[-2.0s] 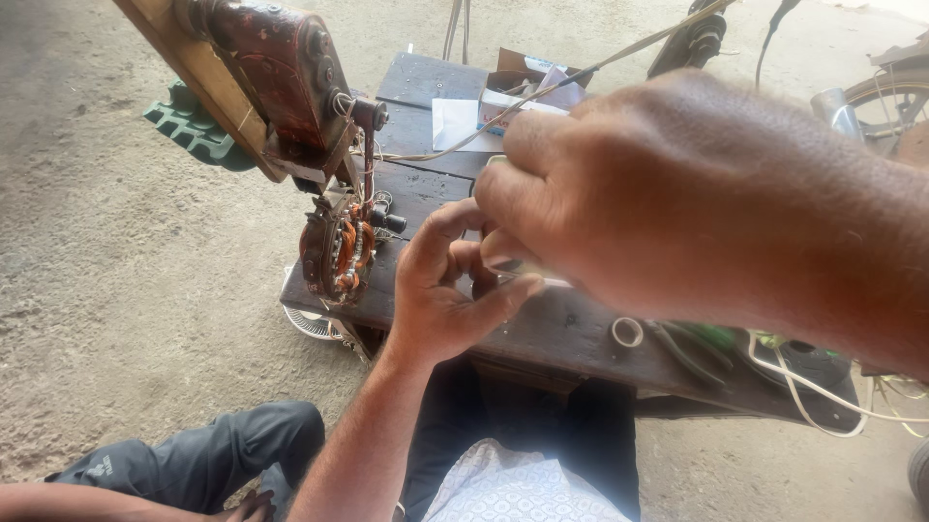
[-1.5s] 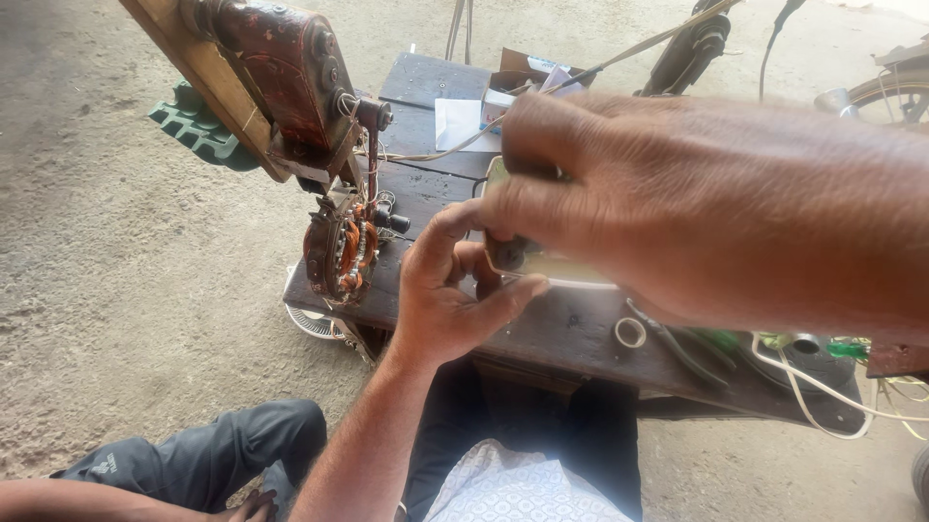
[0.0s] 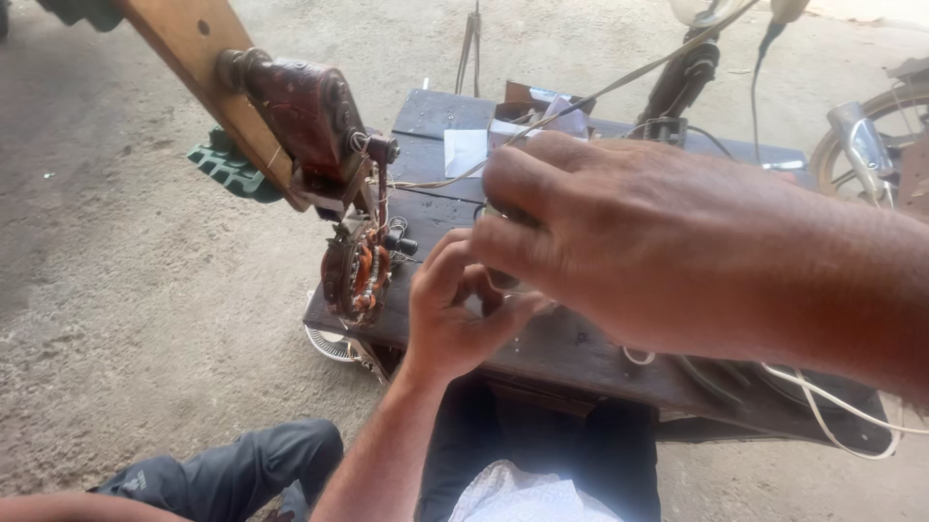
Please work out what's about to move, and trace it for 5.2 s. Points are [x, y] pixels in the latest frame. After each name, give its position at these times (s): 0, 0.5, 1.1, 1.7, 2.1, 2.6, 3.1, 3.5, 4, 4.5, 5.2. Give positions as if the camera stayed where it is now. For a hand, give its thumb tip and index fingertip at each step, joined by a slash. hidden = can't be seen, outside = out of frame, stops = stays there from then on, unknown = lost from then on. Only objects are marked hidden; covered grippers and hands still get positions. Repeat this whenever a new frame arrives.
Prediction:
white fan base with metal bottom plate: [508, 268] [514, 217] [657, 282] [682, 303] [690, 315] [689, 303] [690, 302] [687, 322] [652, 335] [604, 294] [596, 279]
dark-handled screwdriver: hidden [512, 239] [667, 380] [683, 392] [699, 407] [705, 405] [710, 399] [724, 420] hidden hidden [624, 381]
left hand: [540, 288]/[522, 252] [530, 297]/[485, 159] [647, 372]/[601, 265] [658, 383]/[628, 278] [672, 390]/[661, 304] [699, 384]/[654, 294] [698, 380]/[670, 278] [683, 390]/[648, 280] [623, 416]/[623, 354] [568, 353]/[596, 325] [433, 281]/[408, 272]
right hand: [554, 286]/[508, 251] [570, 282]/[537, 245] [740, 440]/[702, 397] [749, 421]/[718, 393] [725, 465]/[719, 386] [738, 452]/[753, 419] [758, 414]/[764, 395] [775, 502]/[747, 416] [641, 427]/[696, 337] [610, 341]/[641, 293] [626, 387]/[613, 387]

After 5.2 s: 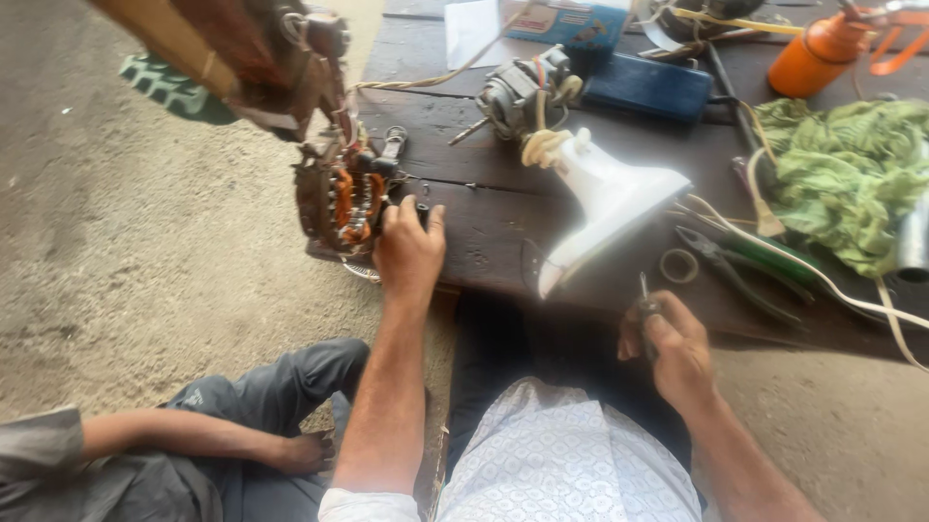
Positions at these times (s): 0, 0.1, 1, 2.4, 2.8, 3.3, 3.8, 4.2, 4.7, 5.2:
white fan base with metal bottom plate: [613, 203] [613, 203] [613, 203] [626, 171] [634, 175] [632, 177] [634, 173] [633, 171] stops
dark-handled screwdriver: [647, 309] [652, 304] [636, 295] [655, 238] [646, 252] [651, 280] [650, 275] [647, 270] [651, 273] [662, 268]
small black rubber foot: [422, 212] [419, 208] [590, 271] hidden hidden hidden hidden hidden hidden hidden
left hand: [437, 210]/[412, 202] [434, 203]/[418, 200] [572, 286]/[559, 267] [592, 245]/[616, 218] [608, 250]/[627, 223] [603, 256]/[626, 233] [601, 256]/[626, 230] [603, 254]/[626, 227] [609, 248]/[629, 220] [615, 249]/[638, 219]
right hand: [649, 316]/[635, 316] [647, 321]/[639, 319] [582, 294]/[583, 271] [612, 243]/[610, 242] [627, 267]/[652, 249] [633, 289]/[665, 272] [633, 286]/[665, 266] [632, 286]/[651, 265] [635, 289]/[666, 271] [646, 280]/[674, 272]

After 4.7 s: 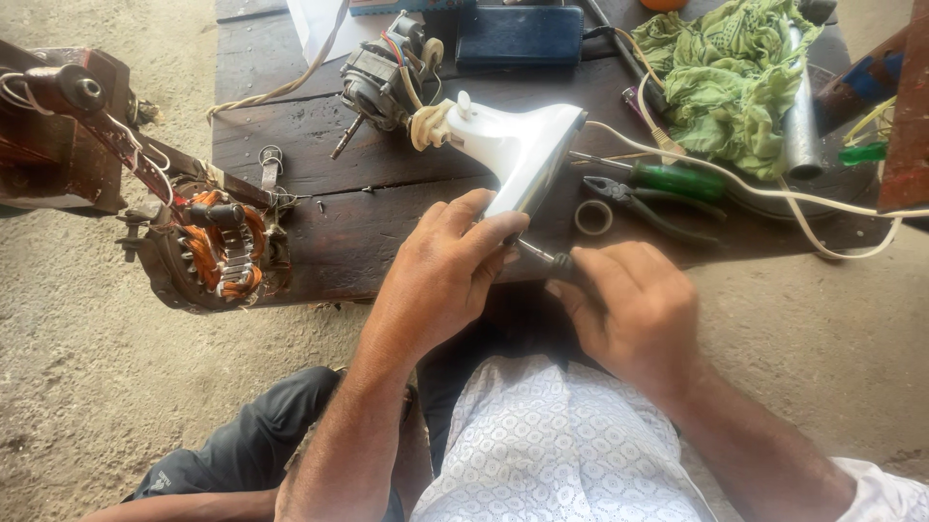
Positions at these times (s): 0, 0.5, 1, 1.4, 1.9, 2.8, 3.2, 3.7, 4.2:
dark-handled screwdriver: [565, 264] [576, 256] [578, 253] [572, 255] [569, 275] [550, 288] stops
left hand: [512, 251]/[523, 218] [520, 249]/[534, 213] [518, 247]/[532, 214] [522, 247]/[525, 186] [514, 262]/[501, 219] [505, 269]/[487, 232] stops
right hand: [553, 285]/[580, 258] [561, 274]/[589, 256] [565, 266]/[590, 249] [566, 262]/[583, 252] [557, 284]/[582, 269] [535, 307]/[561, 286] [539, 302]/[562, 289] [536, 291]/[555, 284] [536, 307]/[556, 281]

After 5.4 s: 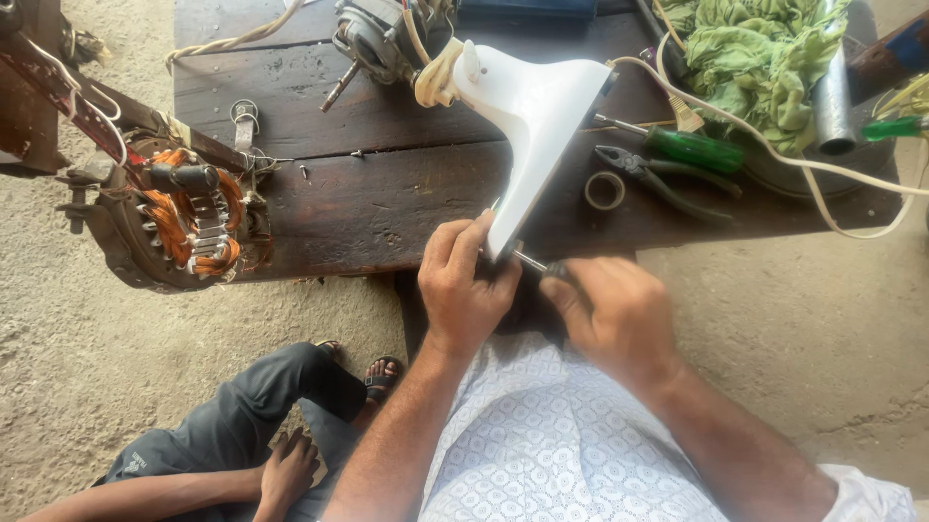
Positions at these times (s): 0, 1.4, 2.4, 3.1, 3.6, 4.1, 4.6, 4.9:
white fan base with metal bottom plate: [544, 120] [541, 117] [543, 114] [547, 112] [542, 113] [531, 123] [535, 126] [532, 137]
dark-handled screwdriver: [556, 273] [556, 269] [551, 270] [548, 279] [546, 278] [558, 272] [590, 229] [597, 200]
left hand: [508, 244]/[489, 213] [506, 245]/[491, 216] [506, 246]/[491, 217] [507, 247]/[491, 218] [500, 251]/[489, 218] [493, 254]/[471, 224] [489, 264]/[468, 229] [442, 269]/[427, 236]
right hand: [541, 282]/[560, 268] [539, 289]/[570, 262] [546, 278]/[553, 265] [535, 289]/[550, 273] [532, 294]/[552, 274] [548, 289]/[562, 264] [581, 242]/[596, 220] [591, 211]/[604, 188]

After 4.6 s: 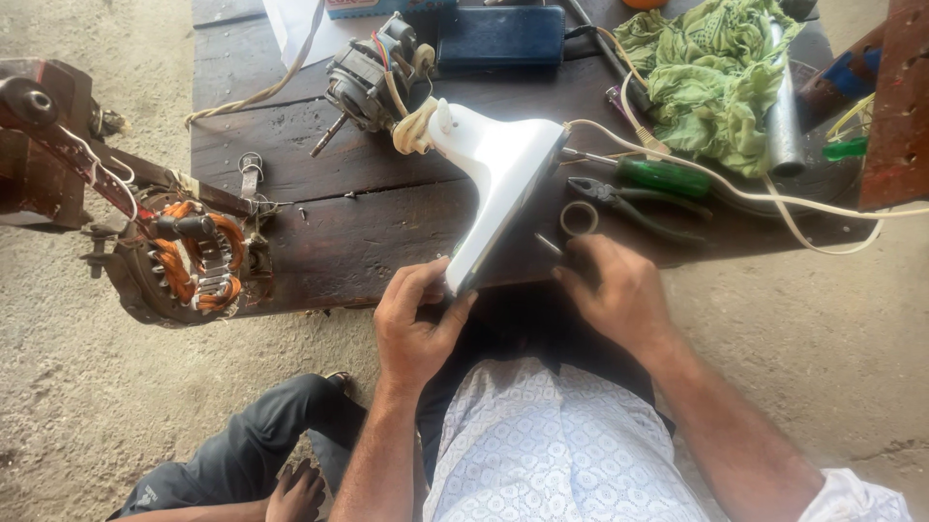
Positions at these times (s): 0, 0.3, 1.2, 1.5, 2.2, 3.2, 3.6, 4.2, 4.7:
dark-handled screwdriver: [568, 257] [574, 230] [567, 231] [571, 223] [538, 344] [550, 215] [548, 212] [550, 208] [554, 207]
small metal screw: [350, 194] [350, 194] [351, 208] [347, 206] [497, 340] hidden hidden hidden hidden
left hand: [473, 294]/[450, 262] [426, 300]/[413, 270] [355, 207]/[342, 201] [348, 197]/[344, 201] [489, 334]/[476, 314] [490, 213]/[495, 190] [507, 232]/[501, 200] [509, 231]/[519, 208] [508, 233]/[515, 209]
right hand: [560, 269]/[572, 248] [569, 240]/[579, 218] [564, 240]/[579, 217] [569, 233]/[584, 210] [511, 349]/[503, 338] [519, 224]/[518, 215] stops

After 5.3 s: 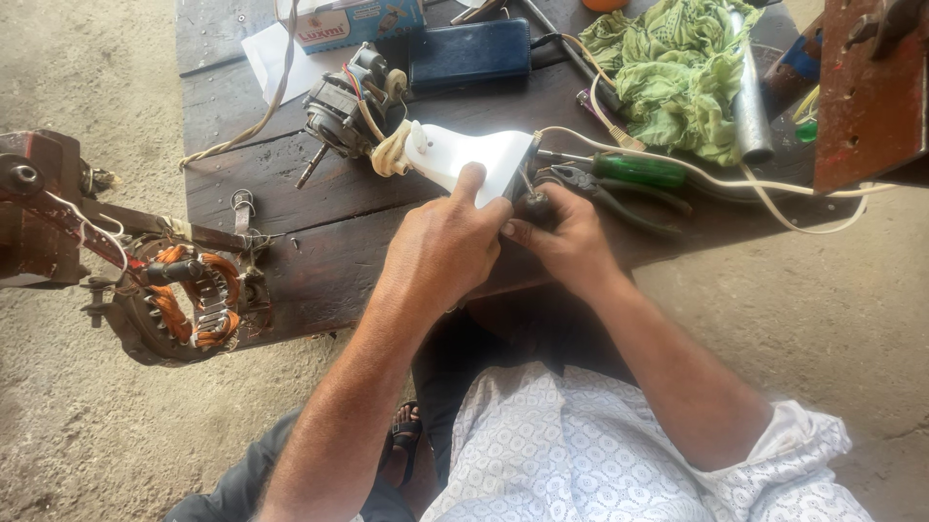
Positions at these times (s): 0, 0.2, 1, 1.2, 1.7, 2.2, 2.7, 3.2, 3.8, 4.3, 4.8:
dark-handled screwdriver: [534, 204] [544, 223] [541, 246] [544, 243] [541, 243] stops
left hand: [489, 236]/[491, 215] [491, 243]/[492, 214] [490, 236]/[494, 212] [491, 240]/[494, 211] [488, 236]/[491, 210] [492, 233]/[492, 212] [490, 235]/[494, 207] [488, 228]/[493, 207] [489, 231]/[499, 189] [494, 226]/[497, 182] [493, 224]/[495, 181]
right hand: [506, 227]/[512, 211] [527, 242]/[546, 212] [533, 256]/[549, 237] [536, 254]/[552, 231] [531, 256]/[554, 239] [528, 248]/[548, 238] [531, 240]/[545, 235] [531, 241]/[542, 235] [527, 243]/[543, 235] [530, 233]/[540, 228] [529, 247]/[548, 231]

